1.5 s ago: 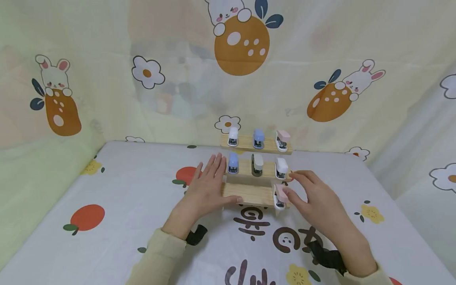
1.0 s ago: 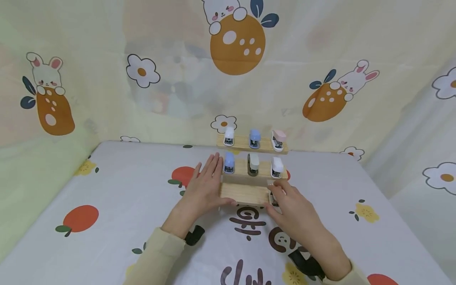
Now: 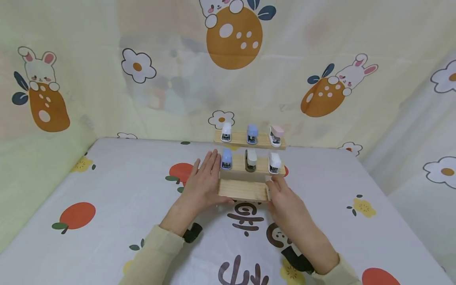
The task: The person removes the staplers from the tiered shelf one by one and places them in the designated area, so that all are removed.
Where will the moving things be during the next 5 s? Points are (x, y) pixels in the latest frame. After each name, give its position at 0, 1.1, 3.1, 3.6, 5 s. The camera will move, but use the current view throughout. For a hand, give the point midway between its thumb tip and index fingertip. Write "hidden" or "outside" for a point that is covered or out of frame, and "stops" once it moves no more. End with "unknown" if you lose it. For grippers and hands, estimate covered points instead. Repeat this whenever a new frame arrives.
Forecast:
pink mini stapler: (269, 191) (289, 189) (304, 175) (303, 180) (309, 177)
right hand: (273, 192) (291, 186) (306, 170) (308, 175) (306, 171)

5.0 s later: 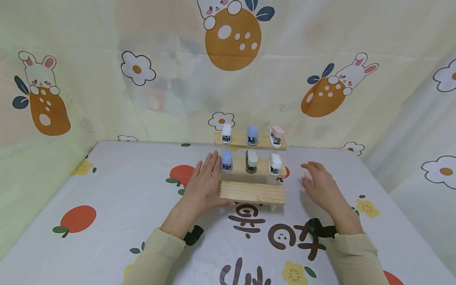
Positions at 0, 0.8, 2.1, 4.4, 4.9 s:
white mini stapler: (275, 164) (275, 164) (278, 168) (328, 168) (331, 174)
right hand: (307, 172) (290, 162) (280, 168) (327, 165) (331, 170)

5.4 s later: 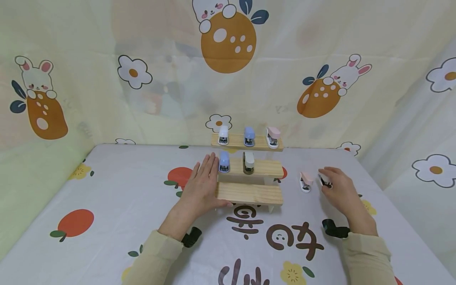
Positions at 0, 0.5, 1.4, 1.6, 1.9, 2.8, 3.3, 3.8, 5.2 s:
right hand: (325, 177) (326, 181) (324, 177) (324, 171) (316, 165) (290, 157) (274, 157) (258, 159) (253, 163)

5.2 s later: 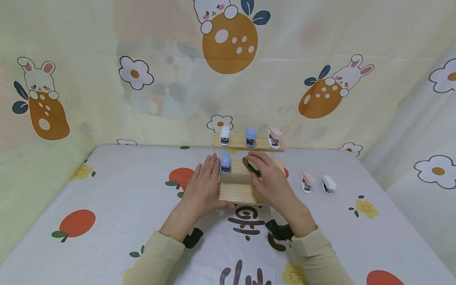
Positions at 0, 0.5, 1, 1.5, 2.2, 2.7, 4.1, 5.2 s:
gray-green mini stapler: (252, 166) (251, 166) (253, 166) (259, 166) (271, 165) (283, 164) (318, 163) (338, 166)
right hand: (255, 164) (255, 165) (257, 164) (263, 163) (276, 163) (286, 163) (320, 161) (340, 164)

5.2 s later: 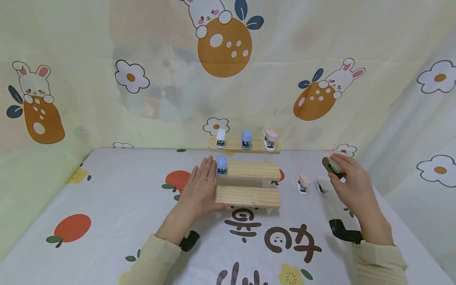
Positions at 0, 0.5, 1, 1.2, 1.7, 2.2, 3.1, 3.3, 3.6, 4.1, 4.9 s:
gray-green mini stapler: (333, 167) (338, 171) (341, 175) (341, 176) (342, 180) (343, 183) (342, 185) stops
right hand: (334, 165) (339, 168) (341, 172) (342, 174) (343, 177) (344, 180) (345, 184) (344, 184) (345, 184) (346, 175) (331, 165)

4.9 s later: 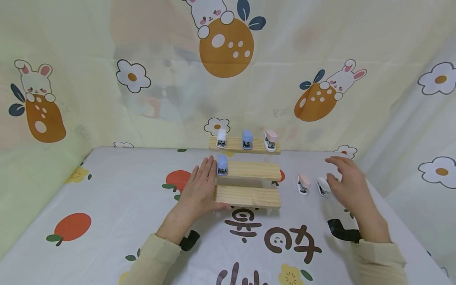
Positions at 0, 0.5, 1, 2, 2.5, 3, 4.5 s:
blue mini stapler: (222, 166) (222, 166) (222, 166) (222, 166) (223, 166) (231, 166) (248, 166)
right hand: (331, 166) (310, 164) (292, 163) (247, 163) (231, 164) (234, 166) (251, 163)

